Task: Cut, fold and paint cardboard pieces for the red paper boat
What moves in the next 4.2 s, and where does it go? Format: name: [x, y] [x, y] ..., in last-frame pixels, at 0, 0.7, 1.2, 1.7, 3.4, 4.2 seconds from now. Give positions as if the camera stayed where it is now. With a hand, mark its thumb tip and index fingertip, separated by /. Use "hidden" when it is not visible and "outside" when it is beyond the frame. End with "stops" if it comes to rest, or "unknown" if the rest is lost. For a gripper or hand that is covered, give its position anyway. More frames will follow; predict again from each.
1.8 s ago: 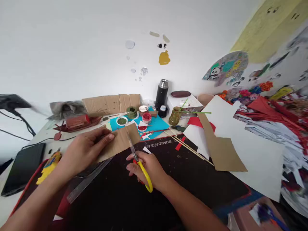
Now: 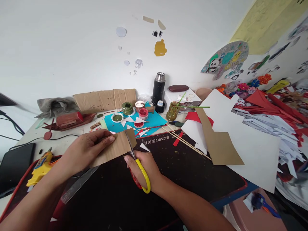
rectangular corrugated cardboard piece: [115, 147] [109, 139] [113, 141] [111, 144] [113, 151] [127, 124]
scissors with yellow and red handles: [137, 162] [143, 160] [152, 154] [161, 152] stops
left hand: [117, 137]/[114, 142] [108, 130]/[111, 133] [110, 134]/[112, 131] [110, 135]/[114, 129] [123, 139]/[123, 135] [129, 136]/[122, 139]
right hand: [123, 157]/[129, 167] [130, 161]/[140, 166] [150, 150]/[149, 149] [127, 124]/[131, 137] [127, 134]/[132, 144] [123, 136]/[127, 141]

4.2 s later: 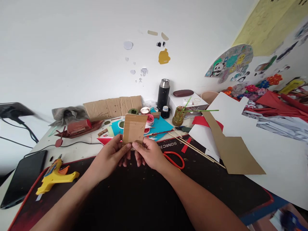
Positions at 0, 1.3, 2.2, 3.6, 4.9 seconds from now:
rectangular corrugated cardboard piece: [134, 130] [132, 132] [128, 140] [132, 154] [130, 152]
left hand: [137, 143]/[130, 146] [136, 143]/[131, 143] [131, 138]/[131, 137] [135, 142]/[135, 139] [131, 137]/[129, 143]
right hand: [130, 142]/[134, 148] [129, 144]/[132, 146] [127, 146]/[131, 148] [131, 144]/[129, 143] [130, 144]/[131, 146]

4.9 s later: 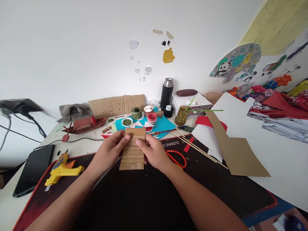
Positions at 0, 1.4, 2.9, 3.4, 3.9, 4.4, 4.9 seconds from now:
rectangular corrugated cardboard piece: [133, 149] [135, 158] [135, 165] [138, 171] [137, 163] [137, 159] [136, 155]
left hand: [135, 135]/[133, 141] [138, 139]/[135, 144] [138, 138]/[133, 148] [137, 141]/[133, 151] [143, 144]/[141, 148] [141, 140]/[138, 147] [139, 138]/[134, 145]
right hand: [134, 141]/[134, 144] [136, 140]/[134, 142] [136, 140]/[139, 146] [138, 139]/[140, 148] [141, 135]/[141, 142] [137, 139]/[138, 142] [137, 138]/[135, 140]

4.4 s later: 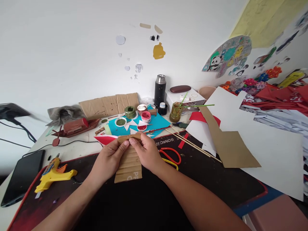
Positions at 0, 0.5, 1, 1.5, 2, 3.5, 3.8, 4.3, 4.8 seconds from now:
rectangular corrugated cardboard piece: [129, 159] [128, 155] [128, 152] [128, 149] [129, 146] [125, 132] [127, 130] [123, 132] [125, 129]

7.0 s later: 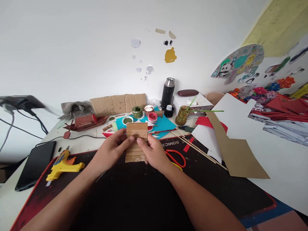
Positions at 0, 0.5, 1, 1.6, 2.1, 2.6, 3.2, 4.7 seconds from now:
rectangular corrugated cardboard piece: [136, 142] [134, 157] [133, 159] [134, 159] [135, 163] [135, 164] [134, 158] [136, 138]
left hand: [138, 136]/[134, 137] [136, 137]/[129, 143] [132, 135]/[128, 146] [133, 135]/[128, 145] [133, 139]/[131, 146] [136, 140]/[133, 148] [133, 135]/[129, 145] [141, 140]/[140, 140]
right hand: [134, 139]/[134, 140] [133, 141]/[138, 148] [134, 140]/[140, 148] [136, 139]/[145, 148] [136, 139]/[144, 148] [135, 140]/[142, 148] [136, 139]/[140, 147] [138, 135]/[140, 142]

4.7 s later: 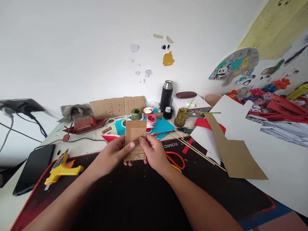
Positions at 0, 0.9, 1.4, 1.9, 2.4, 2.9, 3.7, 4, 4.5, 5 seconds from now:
rectangular corrugated cardboard piece: [135, 140] [135, 132] [135, 131] [136, 129] [136, 129] [134, 134] [128, 139] [125, 135] [136, 138] [135, 138]
left hand: [140, 142]/[139, 142] [139, 141]/[135, 142] [139, 140]/[135, 143] [138, 141]/[134, 141] [139, 142]/[135, 143] [139, 144]/[134, 143] [124, 132]/[117, 136] [117, 132]/[116, 130] [122, 130]/[128, 138] [126, 137]/[122, 140]
right hand: [138, 137]/[139, 144] [136, 138]/[138, 145] [133, 139]/[137, 143] [134, 139]/[136, 144] [134, 139]/[137, 143] [132, 140]/[136, 146] [128, 146]/[134, 153] [143, 130]/[135, 137] [151, 126]/[151, 128] [148, 127]/[149, 130]

